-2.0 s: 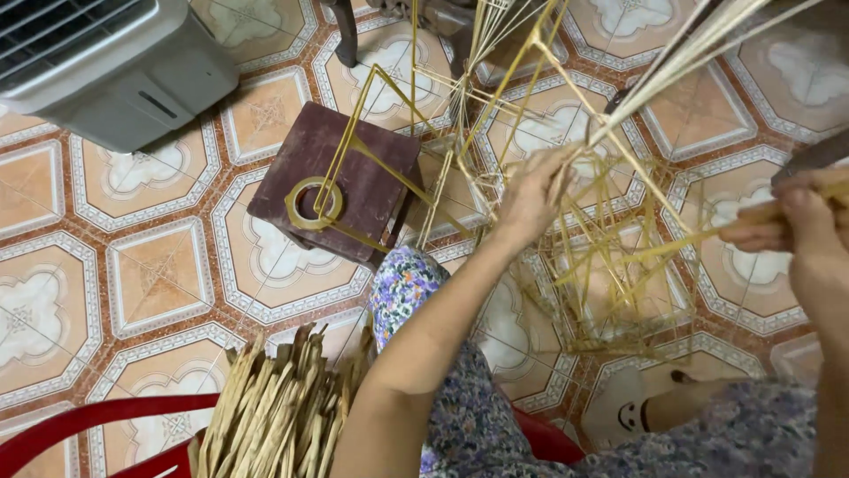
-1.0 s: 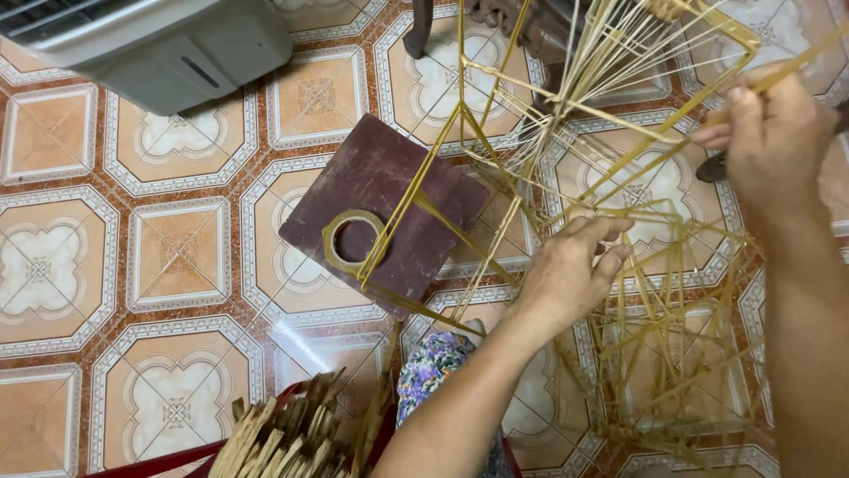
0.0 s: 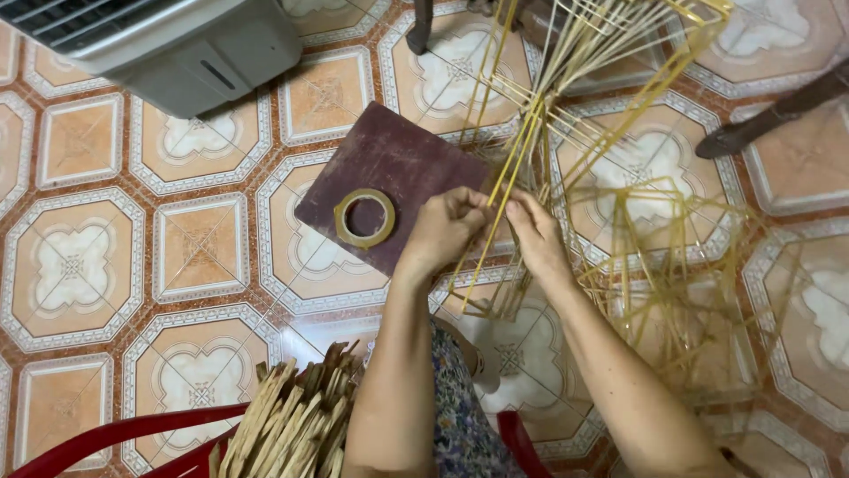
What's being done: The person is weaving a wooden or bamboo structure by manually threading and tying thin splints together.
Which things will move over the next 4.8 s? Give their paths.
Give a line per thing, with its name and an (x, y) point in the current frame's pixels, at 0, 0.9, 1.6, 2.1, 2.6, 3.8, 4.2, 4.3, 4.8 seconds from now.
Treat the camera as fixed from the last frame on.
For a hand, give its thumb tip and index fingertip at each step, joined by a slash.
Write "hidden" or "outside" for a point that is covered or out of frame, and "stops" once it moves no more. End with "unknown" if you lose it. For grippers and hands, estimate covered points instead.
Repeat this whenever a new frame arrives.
bare yellow wire frame: (501, 199) outside outside outside outside outside outside outside outside
bare yellow wire frame: (497, 199) (452, 212) (423, 203) (430, 207) (424, 241) stops
flat dried tan fiber strip: hidden hidden hidden hidden hidden hidden (241, 381) (252, 421) outside
left hand: (480, 211)/(486, 211) (422, 217)/(418, 202) (388, 237)/(353, 202) (383, 261)/(342, 225) outside unknown
right hand: (509, 204)/(503, 190) outside outside outside outside outside outside outside outside

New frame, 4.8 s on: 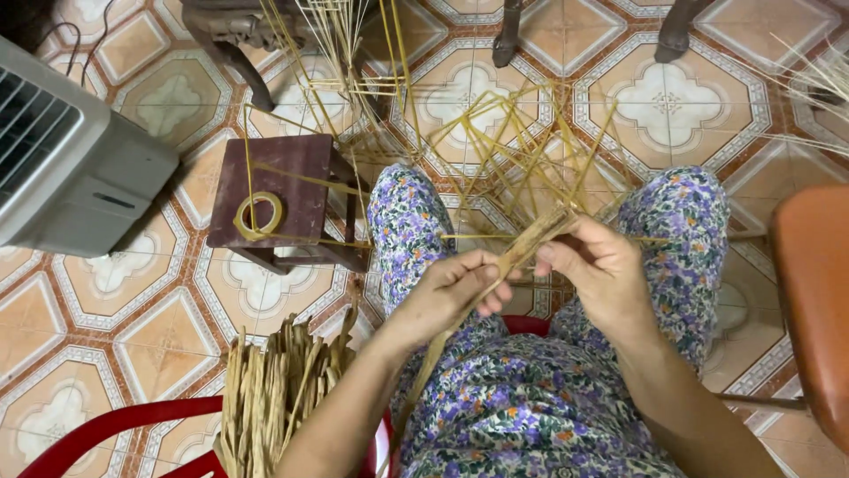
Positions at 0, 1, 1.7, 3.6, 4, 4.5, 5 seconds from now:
flat dried tan fiber strip: (471, 299) (516, 305) (510, 302) (417, 260) (524, 274) (535, 294) (485, 260)
left hand: (497, 271)/(513, 274) (525, 247)/(519, 244) (527, 230)/(525, 231) (350, 205)/(374, 212) (468, 247)/(497, 238) (408, 253)/(416, 238) (425, 249)/(432, 233)

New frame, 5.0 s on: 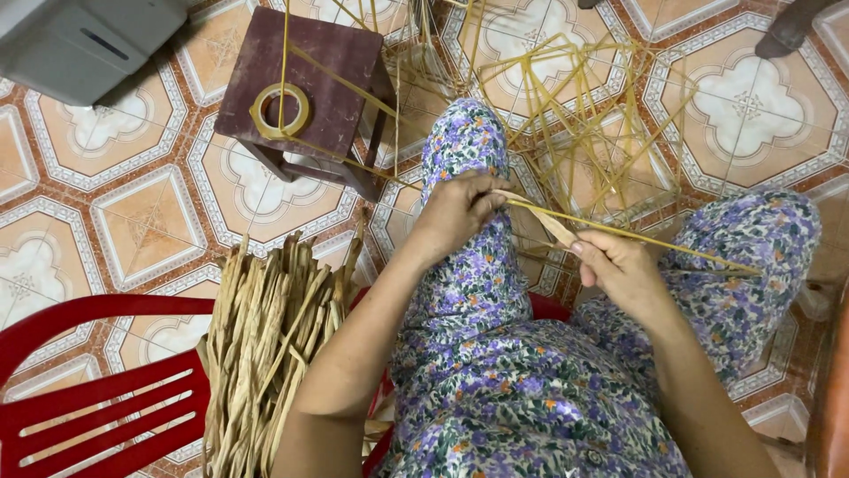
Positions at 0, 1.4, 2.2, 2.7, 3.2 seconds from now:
bare yellow wire frame: (624, 235) (640, 239) (640, 231) (665, 227) (638, 226)
flat dried tan fiber strip: (557, 230) (603, 262) (538, 231) (576, 229) (566, 126)
left hand: (498, 202)/(509, 186) (527, 223)/(527, 193) (535, 211)/(535, 208) (538, 209)/(560, 197) (544, 182)/(540, 200)
right hand: (577, 247)/(565, 244) (582, 165)/(550, 174) (544, 237)/(558, 204) (571, 199)/(548, 216) (728, 110)/(693, 112)

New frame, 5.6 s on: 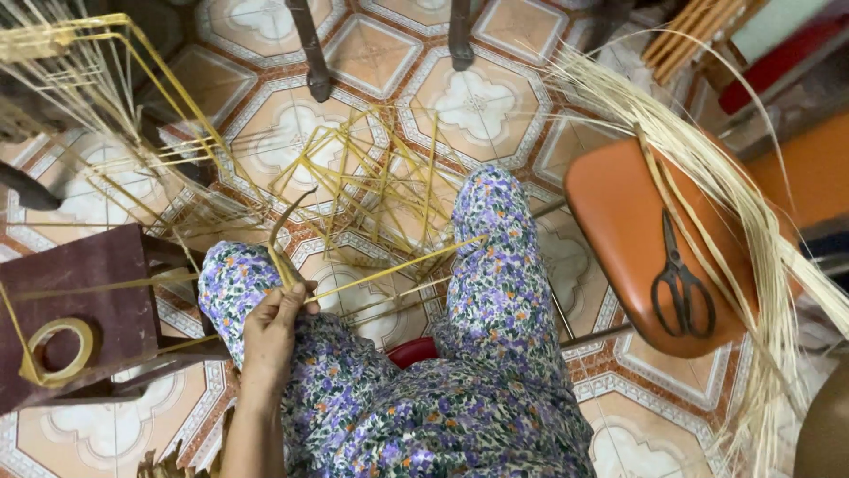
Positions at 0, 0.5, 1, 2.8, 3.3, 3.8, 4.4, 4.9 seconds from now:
bare yellow wire frame: (398, 268) (393, 274) (372, 283) stops
flat dried tan fiber strip: (279, 252) (276, 264) (275, 287) stops
long thin white splint: hidden hidden hidden (161, 412) (96, 428) (309, 272) (348, 307) (407, 320)
long thin white splint: hidden hidden hidden hidden hidden hidden (410, 322) (479, 359)
left hand: (298, 282)/(312, 283) (301, 286)/(313, 292) (279, 277)/(244, 258) (49, 329)/(87, 327) outside (269, 84)/(311, 58) (336, 192)/(356, 187) (400, 350)/(411, 351)

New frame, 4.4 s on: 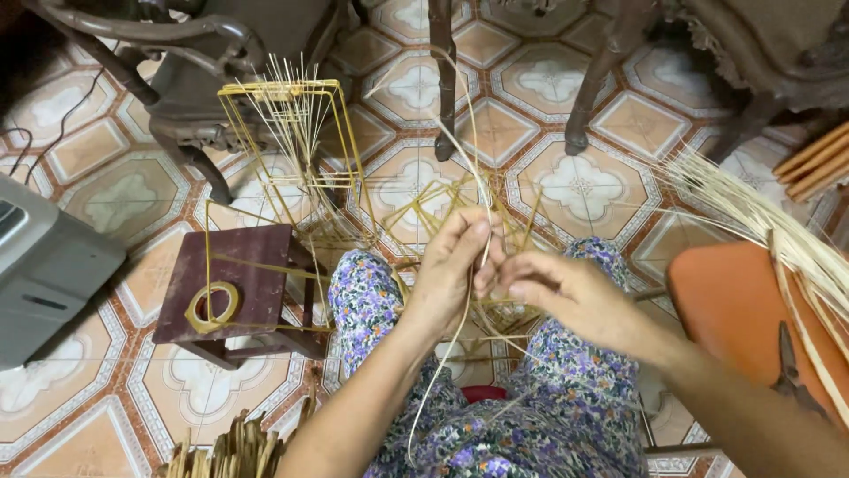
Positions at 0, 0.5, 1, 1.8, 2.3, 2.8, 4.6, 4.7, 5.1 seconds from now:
long thin white splint: (462, 319) (503, 346) (500, 347) (521, 327) (521, 331) (396, 375) (362, 395) stops
long thin white splint: (511, 345) (563, 398) (572, 387) (577, 387) (578, 385) (561, 399) hidden hidden hidden
left hand: (481, 225)/(495, 225) (488, 372)/(496, 377) (449, 407)/(455, 412) (443, 396)/(451, 405) (445, 401)/(453, 408) (430, 258)/(444, 259) (298, 207)/(314, 199) (300, 207)/(317, 195) (244, 223)/(261, 207)
right hand: (517, 281)/(508, 275) (566, 119)/(551, 100) (682, 6)/(679, 13) outside outside/(766, 27) (771, 142)/(738, 120) unknown

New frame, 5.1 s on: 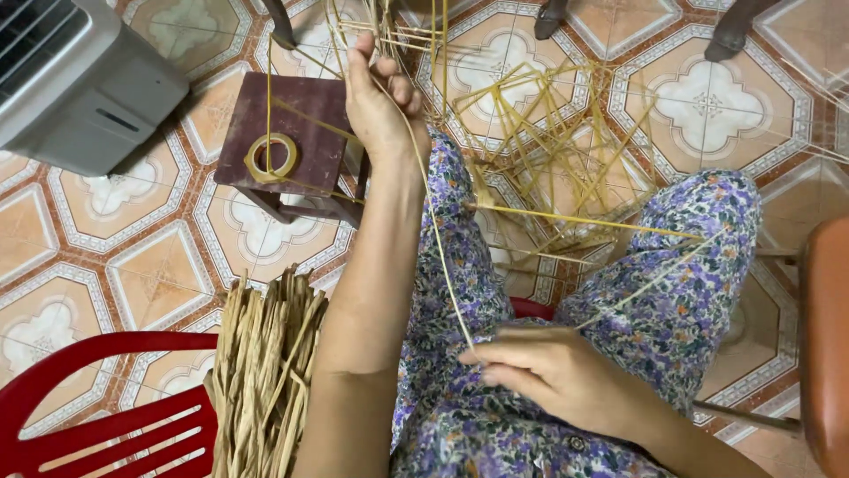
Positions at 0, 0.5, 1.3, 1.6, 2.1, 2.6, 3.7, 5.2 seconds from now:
long thin white splint: (448, 285) (463, 180) (539, 205) (586, 220) (620, 215) (574, 175) (565, 113) (464, 39)
left hand: (347, 52)/(369, 36) (409, 36)/(430, 42) (544, 204)/(562, 199) (585, 253)/(596, 252) (591, 255)/(592, 231) (550, 100)/(580, 87) outside (421, 53)/(442, 46)
right hand: (489, 380)/(468, 346) (679, 240)/(680, 236) (646, 211)/(639, 203) (623, 194)/(639, 159) (614, 206)/(624, 159) (595, 230)/(584, 199) (582, 136)/(575, 134) outside

